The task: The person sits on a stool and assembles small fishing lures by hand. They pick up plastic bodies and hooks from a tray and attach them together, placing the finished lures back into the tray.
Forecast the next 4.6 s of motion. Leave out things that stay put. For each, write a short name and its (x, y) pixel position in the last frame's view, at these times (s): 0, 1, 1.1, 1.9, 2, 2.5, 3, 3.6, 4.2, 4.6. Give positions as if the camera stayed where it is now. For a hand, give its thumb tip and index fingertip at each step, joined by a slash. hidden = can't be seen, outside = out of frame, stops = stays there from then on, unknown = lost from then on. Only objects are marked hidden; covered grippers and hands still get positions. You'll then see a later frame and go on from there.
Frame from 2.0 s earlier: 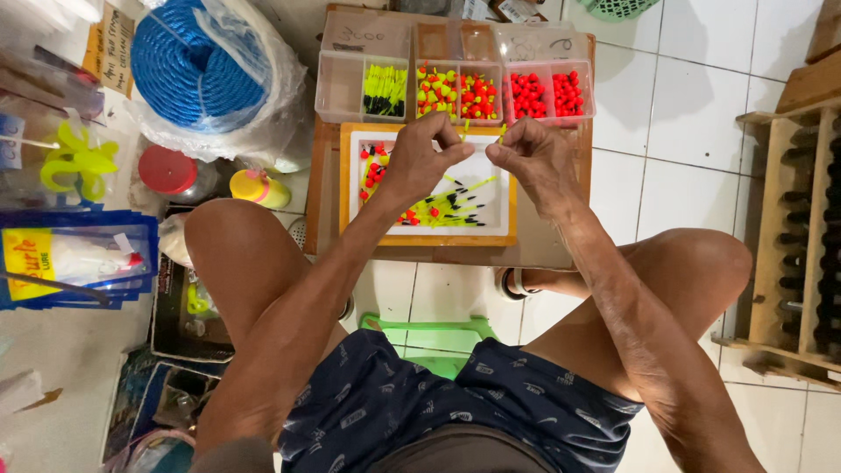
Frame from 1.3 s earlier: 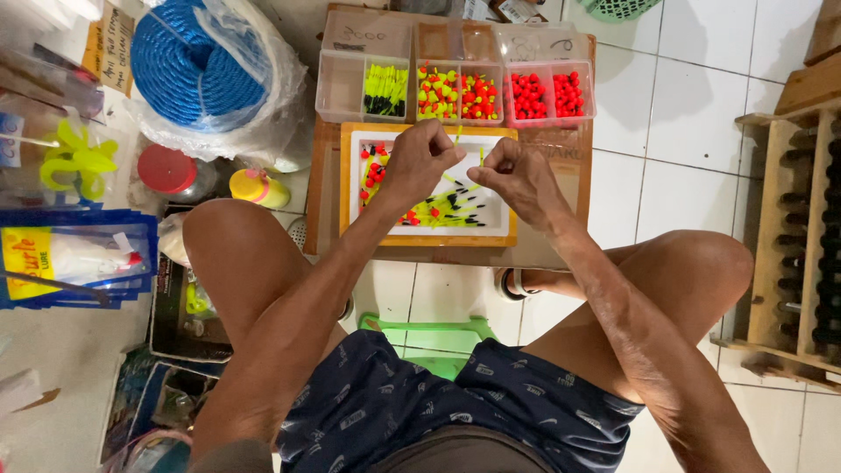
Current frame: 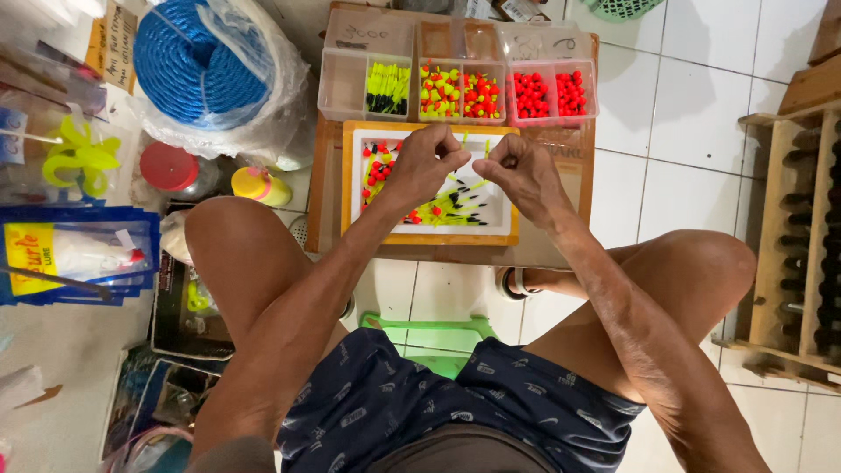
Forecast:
yellow stick float with black tip: (464, 141) (461, 133) (450, 125) hidden hidden hidden hidden hidden hidden hidden
yellow stick float with black tip: (486, 154) (489, 148) (490, 148) (493, 151) (493, 149) (493, 147) (497, 149) (463, 112) (435, 94) (422, 91)
left hand: (469, 155)/(458, 157) (465, 147)/(454, 149) (460, 137)/(444, 140) (386, 80)/(382, 83) (382, 83)/(382, 79) (370, 81)/(378, 79) (448, 113)/(466, 107) (469, 131)/(476, 114) (441, 104)/(440, 85) (423, 95)/(421, 96)
right hand: (478, 163)/(490, 169) (478, 160)/(490, 164) (478, 165)/(493, 165) (487, 154)/(497, 166) (488, 153)/(497, 166) (486, 154)/(496, 166) (488, 150)/(495, 155) (495, 141)/(491, 128) (489, 175)/(496, 184) (489, 172)/(480, 168)

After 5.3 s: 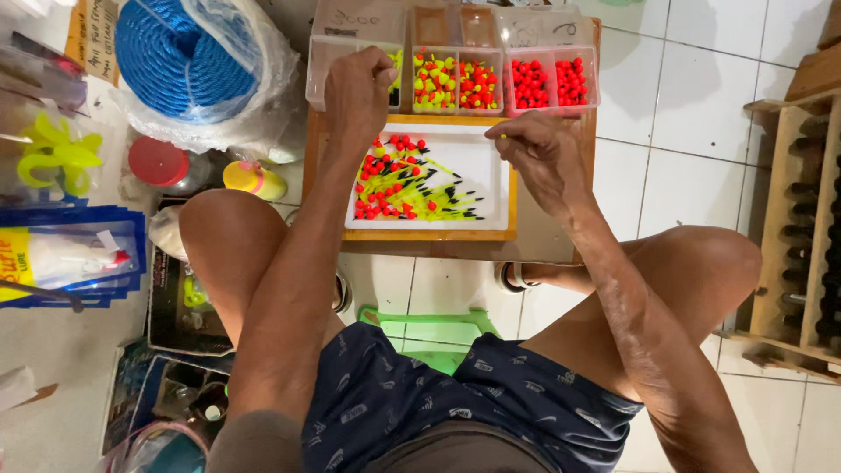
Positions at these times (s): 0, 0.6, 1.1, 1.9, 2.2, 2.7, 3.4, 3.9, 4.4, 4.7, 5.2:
yellow stick float with black tip: (503, 138) (512, 137) (504, 137) (511, 136) (503, 140) (486, 131) (440, 112) (443, 109) (455, 127) (443, 114) (462, 142)
yellow stick float with black tip: hidden hidden hidden hidden hidden hidden hidden (468, 180) (493, 143) (505, 141) (503, 137)
left hand: (392, 72)/(389, 81) (412, 70)/(400, 77) (391, 64)/(380, 77) (386, 73)/(376, 55) (384, 71)/(381, 64) (484, 151)/(501, 119) (454, 115)/(418, 119) (448, 112)/(443, 131) (471, 138)/(438, 138) (460, 112)/(434, 130) (477, 147)/(463, 150)
right hand: (497, 142)/(490, 137) (498, 139)/(514, 146) (498, 136)/(508, 154) (503, 134)/(517, 146) (495, 142)/(508, 155) (483, 141)/(479, 130) (466, 188)/(470, 189) (509, 173)/(474, 166) (477, 160)/(501, 164) (490, 146)/(489, 151) (492, 145)/(485, 147)

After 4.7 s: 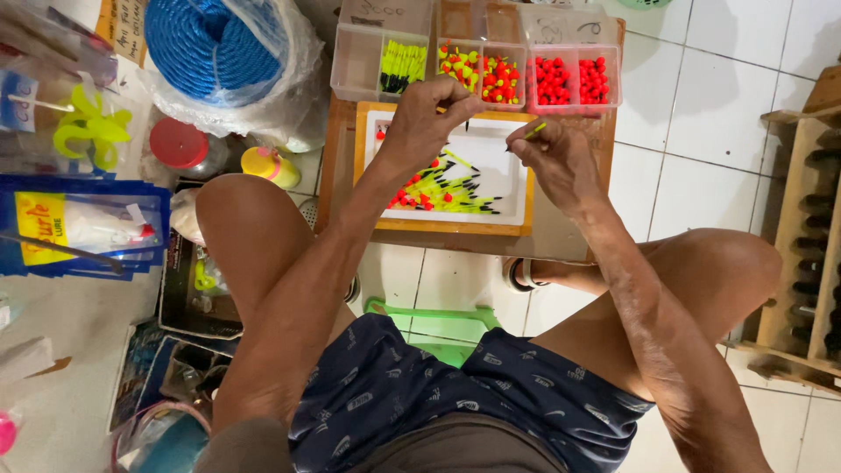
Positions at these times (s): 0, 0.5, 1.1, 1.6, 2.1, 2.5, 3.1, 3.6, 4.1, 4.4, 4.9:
yellow stick float with black tip: (470, 105) (485, 135) (482, 129) (484, 125) (478, 116) (461, 93) (410, 42) hidden hidden hidden hidden
yellow stick float with black tip: (528, 135) (526, 132) (520, 136) (524, 133) (515, 136) (525, 128) (531, 126) (528, 128) (527, 128) (505, 134) (458, 87)
left hand: (487, 104)/(460, 121) (500, 140)/(486, 143) (497, 134)/(478, 140) (497, 126)/(479, 133) (490, 115)/(476, 126) (473, 90)/(455, 104) (414, 43)/(409, 59) (402, 66)/(409, 60) (397, 74)/(421, 51) (517, 128)/(524, 125) (468, 72)/(456, 88)
right hand: (514, 140)/(511, 145) (514, 140)/(508, 142) (505, 151)/(519, 152) (513, 142)/(523, 141) (505, 144)/(514, 146) (517, 133)/(513, 143) (522, 130)/(521, 145) (519, 132)/(517, 142) (518, 132)/(518, 143) (491, 152)/(510, 155) (475, 160)/(482, 154)

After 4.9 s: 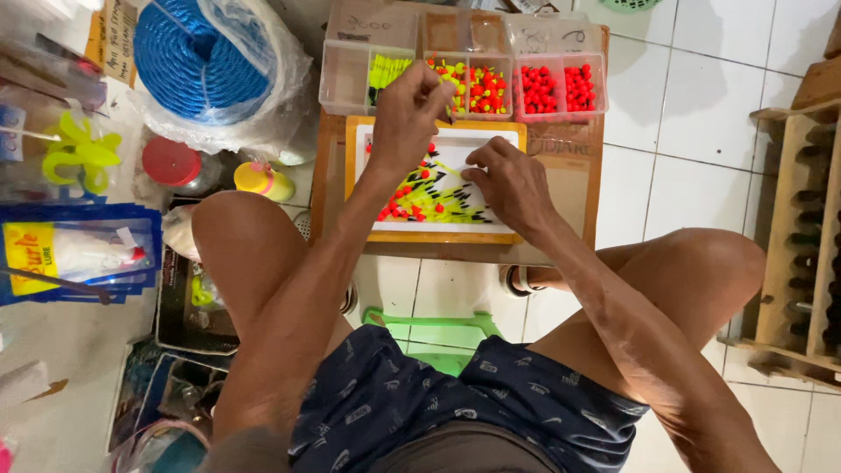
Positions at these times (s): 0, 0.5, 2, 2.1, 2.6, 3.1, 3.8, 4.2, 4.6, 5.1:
yellow stick float with black tip: (444, 100) (432, 86) (471, 137) (468, 138) (447, 115) (463, 127) (458, 127) (447, 123) (400, 62) hidden
yellow stick float with black tip: (449, 169) (451, 160) (504, 139) (505, 139) (504, 140) (508, 131) (511, 132) (514, 130) (523, 127) (527, 122)
left hand: (453, 85)/(442, 101) (433, 95)/(450, 85) (483, 139)/(473, 143) (482, 145)/(469, 145) (454, 109)/(447, 117) (469, 119)/(464, 129) (467, 122)/(458, 127) (458, 115)/(452, 125) (406, 63)/(394, 72) (401, 75)/(399, 81)
right hand: (466, 169)/(472, 163) (471, 166)/(475, 166) (494, 150)/(505, 151) (492, 151)/(507, 150) (490, 150)/(510, 160) (496, 145)/(502, 149) (501, 143)/(510, 149) (505, 136)/(503, 154) (511, 134)/(511, 150) (512, 135)/(511, 149)

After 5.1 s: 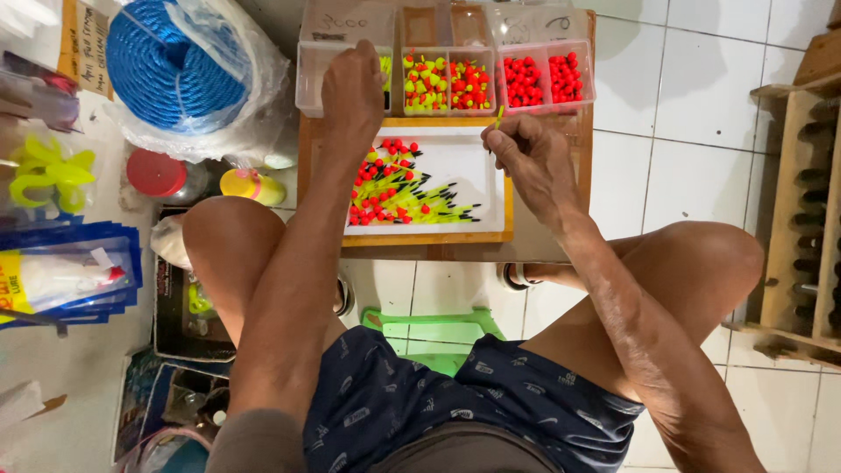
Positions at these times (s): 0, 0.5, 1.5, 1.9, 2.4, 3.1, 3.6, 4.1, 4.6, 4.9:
yellow stick float with black tip: (497, 124) (490, 128) (435, 113) (414, 84) (410, 82) (409, 77) (404, 76) (392, 69) (389, 66) (380, 65)
red ball float: hidden hidden hidden hidden hidden hidden (420, 197) (464, 165) (521, 124) (452, 156)
left hand: (378, 74)/(375, 81) (370, 63)/(384, 49) (443, 106)/(434, 117) (416, 87)/(408, 102) (413, 87)/(418, 98) (410, 84)/(417, 94) (408, 83)/(403, 97) (399, 75)/(395, 87) (395, 79)/(399, 76) (387, 74)/(382, 87)
right hand: (490, 134)/(490, 147) (483, 138)/(487, 149) (463, 199)/(470, 203) (466, 200)/(463, 185) (461, 198)/(468, 196) (432, 197)/(411, 196) (422, 198)/(419, 194) (487, 131)/(506, 165) (498, 120)/(506, 120) (483, 149)/(479, 149)

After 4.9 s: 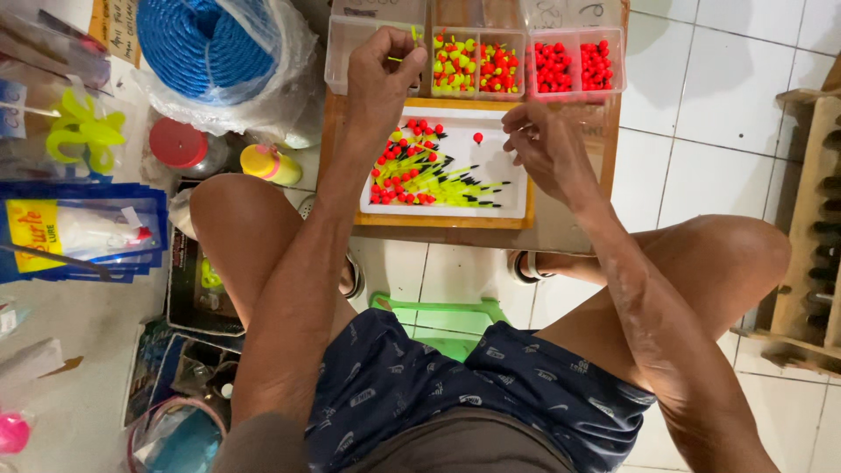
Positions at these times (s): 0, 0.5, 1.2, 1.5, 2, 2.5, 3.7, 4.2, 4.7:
yellow stick float with black tip: (415, 39) (416, 39) (416, 41) (416, 38) (386, 17) (393, 32) hidden hidden hidden
red ball float: (478, 138) hidden hidden hidden hidden hidden (515, 117) (524, 106) (517, 117)
left hand: (422, 49)/(415, 62) (421, 50)/(421, 54) (423, 52)/(422, 55) (426, 48)/(424, 58) (395, 25)/(392, 37) (403, 39)/(388, 53) (404, 194)/(406, 186) (450, 156)/(442, 168) (445, 185)/(440, 198)
right hand: (511, 131)/(507, 132) (491, 145)/(481, 147) (459, 162)/(455, 161) (485, 141)/(479, 146) (517, 115)/(518, 120) (560, 91)/(553, 121) (515, 119)/(513, 121) (524, 109)/(524, 114) (515, 120)/(520, 124)

